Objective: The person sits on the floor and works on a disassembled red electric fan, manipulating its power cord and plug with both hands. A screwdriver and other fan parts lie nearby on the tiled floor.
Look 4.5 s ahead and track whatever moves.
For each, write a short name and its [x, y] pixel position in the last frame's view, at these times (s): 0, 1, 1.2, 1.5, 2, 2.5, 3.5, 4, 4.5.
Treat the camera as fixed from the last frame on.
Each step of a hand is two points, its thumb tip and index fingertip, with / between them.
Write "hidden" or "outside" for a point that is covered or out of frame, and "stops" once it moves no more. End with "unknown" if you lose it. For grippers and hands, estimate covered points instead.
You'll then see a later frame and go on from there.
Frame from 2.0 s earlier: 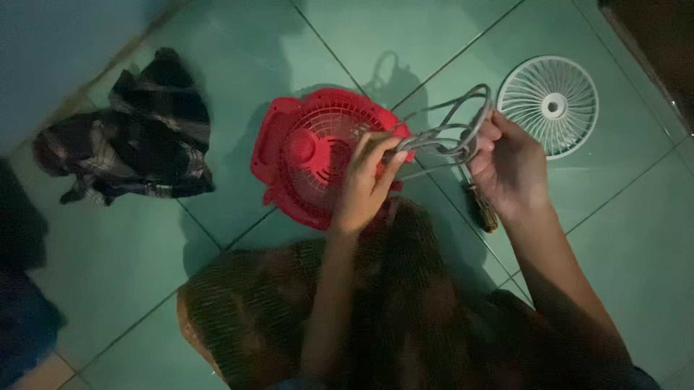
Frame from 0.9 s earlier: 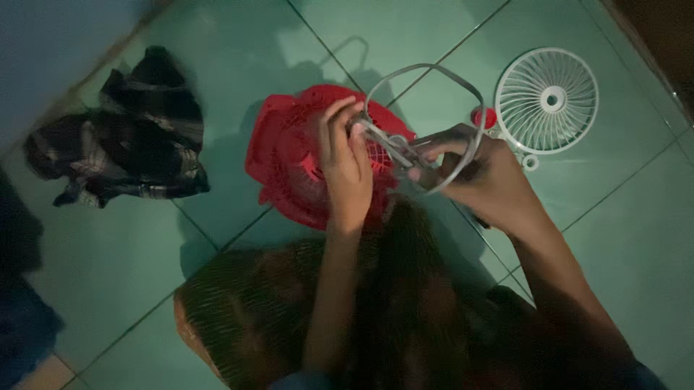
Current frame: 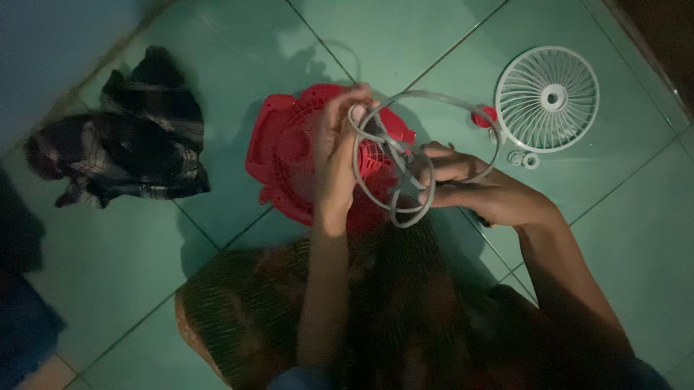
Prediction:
grey power cord with plug: [412, 155] [424, 147] [423, 151] [430, 160] [427, 169] [426, 153] [443, 154] [457, 154] [423, 166]
left hand: [354, 114]/[362, 94] [368, 129]/[362, 104] [365, 128]/[362, 105] [379, 148]/[383, 127] [369, 141]/[383, 147] [376, 140]/[384, 109] [317, 140]/[333, 144] [433, 158]/[412, 135] [406, 144]/[408, 146]
right hand: [428, 204]/[423, 201] [443, 174]/[440, 173] [442, 159]/[448, 157] [442, 145]/[435, 139] [427, 195]/[428, 156] [452, 145]/[432, 142] [462, 136]/[463, 136] [503, 132]/[469, 132] [472, 163]/[461, 131]

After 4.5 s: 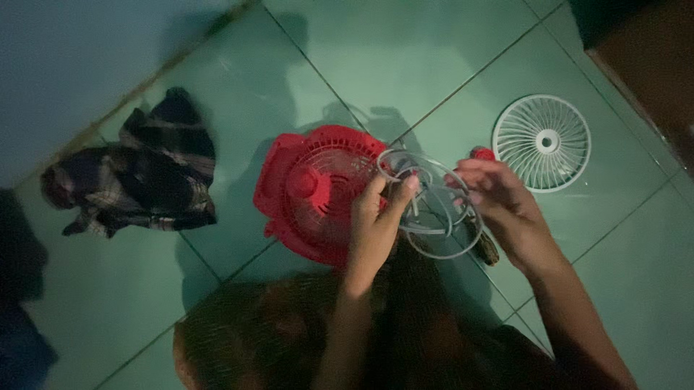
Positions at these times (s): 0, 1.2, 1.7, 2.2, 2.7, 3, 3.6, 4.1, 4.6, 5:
grey power cord with plug: [428, 203] [433, 206] [415, 191] [400, 187] [421, 170] [470, 142] [491, 141] [408, 164] [371, 172] [393, 162]
left hand: [412, 182]/[413, 183] [374, 183]/[384, 201] [366, 157]/[370, 182] [337, 153]/[355, 173] [395, 149]/[390, 138] [335, 164]/[328, 141] [468, 169]/[461, 133] [368, 151]/[375, 167] [342, 165]/[357, 177] [353, 174]/[373, 196]
right hand: [475, 200]/[464, 170] [450, 207]/[447, 201] [448, 218]/[439, 178] [453, 255]/[453, 219] [453, 223]/[468, 212] [488, 208]/[499, 199] [545, 161]/[563, 119] [414, 232]/[442, 165] [396, 239]/[418, 196] [431, 196]/[428, 193]

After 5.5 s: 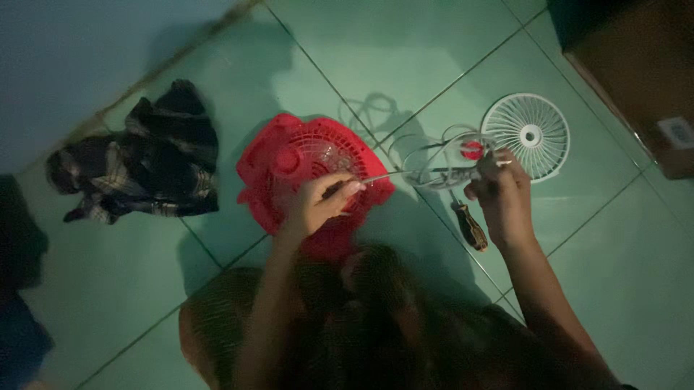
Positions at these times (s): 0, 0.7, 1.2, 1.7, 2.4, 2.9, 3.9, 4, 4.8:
grey power cord with plug: [445, 160] [368, 143] [356, 157] [371, 138] [345, 121] [347, 130] [365, 125] [363, 124] [356, 118]
left hand: [354, 187]/[361, 181] [338, 159]/[352, 151] [328, 171]/[329, 156] [338, 154]/[353, 147] [317, 148]/[326, 137] [322, 152]/[332, 142] [342, 156]/[339, 135] [341, 156]/[337, 134] [323, 144]/[322, 147]
right hand: [493, 166]/[487, 164] [405, 106]/[394, 116] [392, 124]/[383, 129] [393, 94]/[389, 99] [380, 151]/[382, 125] [375, 80]/[356, 67] [378, 147]/[354, 132] [379, 148]/[349, 133] [385, 159]/[368, 137]

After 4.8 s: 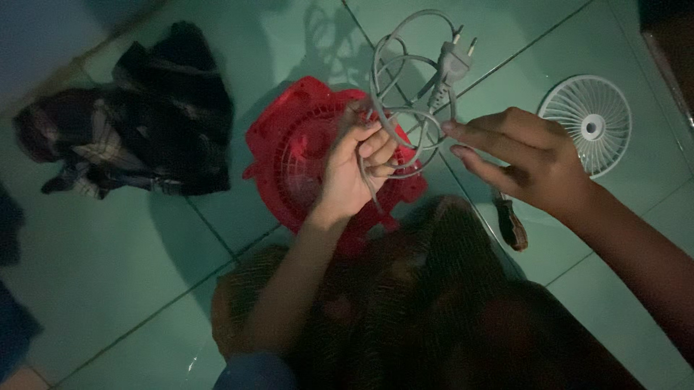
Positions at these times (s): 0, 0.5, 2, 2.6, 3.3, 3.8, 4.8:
grey power cord with plug: [418, 95] [415, 96] [385, 83] [417, 85] [437, 106] [434, 122] [430, 107]
left hand: [370, 125]/[369, 129] [368, 124]/[378, 128] [357, 130]/[373, 94] [370, 125]/[379, 108] [380, 126]/[400, 126] [388, 131]/[414, 133] [373, 129]/[397, 124]
right hand: [457, 155]/[447, 128] [453, 157]/[447, 140] [431, 194]/[409, 169] [424, 166]/[404, 137] [443, 120]/[426, 96] [434, 154]/[429, 117] [484, 140]/[557, 89]

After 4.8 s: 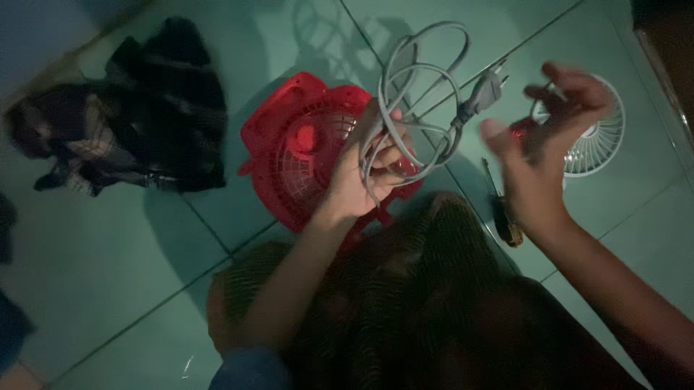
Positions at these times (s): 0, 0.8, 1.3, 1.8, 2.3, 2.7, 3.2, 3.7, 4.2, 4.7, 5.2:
grey power cord with plug: [425, 103] [434, 104] [432, 102] [420, 108] [406, 108] [410, 121] [422, 118] [453, 138] [422, 144] [421, 143] [422, 137]
left hand: [369, 125]/[393, 120] [378, 125]/[399, 109] [368, 108]/[385, 98] [356, 94]/[370, 86] [330, 101]/[335, 93] [356, 106]/[365, 96] [400, 142]/[391, 104] [452, 188]/[449, 135] [419, 145]/[408, 148] [402, 136]/[395, 131] [400, 123]/[397, 107]
right hand: [478, 135]/[550, 84] [443, 171]/[434, 160] [444, 154]/[428, 157] [456, 146]/[463, 163] [468, 126]/[458, 148] [486, 104]/[469, 150] [480, 102]/[486, 145] [521, 107]/[519, 151] [466, 118]/[461, 138] [494, 101]/[482, 116] [456, 138]/[434, 115]

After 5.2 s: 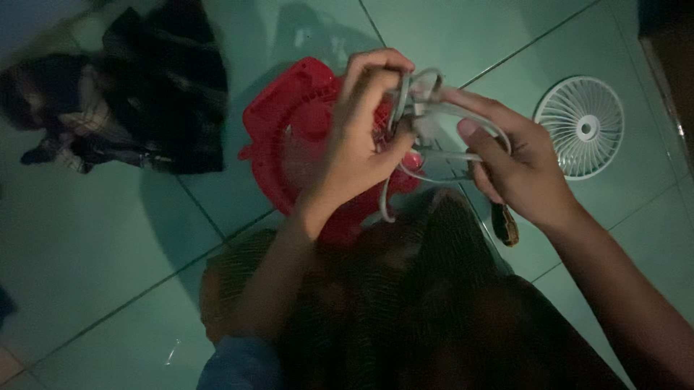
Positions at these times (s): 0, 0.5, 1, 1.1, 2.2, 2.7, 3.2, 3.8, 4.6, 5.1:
grey power cord with plug: [434, 128] [448, 154] [450, 155] [448, 154] [443, 162] [440, 164] [442, 155] [448, 133] [431, 137] [443, 183]
left hand: [412, 112]/[411, 95] [446, 149]/[431, 128] [454, 144]/[427, 131] [454, 146]/[428, 131] [439, 140]/[433, 117] [437, 140]/[430, 126] [429, 131]/[428, 126] [408, 102]/[421, 101] [357, 74]/[363, 92] [399, 128]/[415, 152]
right hand: [468, 130]/[446, 106] [483, 136]/[461, 123] [496, 115]/[487, 122] [498, 115]/[484, 136] [490, 118]/[457, 127] [473, 127]/[455, 146] [487, 115]/[479, 135] [513, 110]/[511, 123] [520, 109]/[498, 134] [494, 151]/[471, 168]

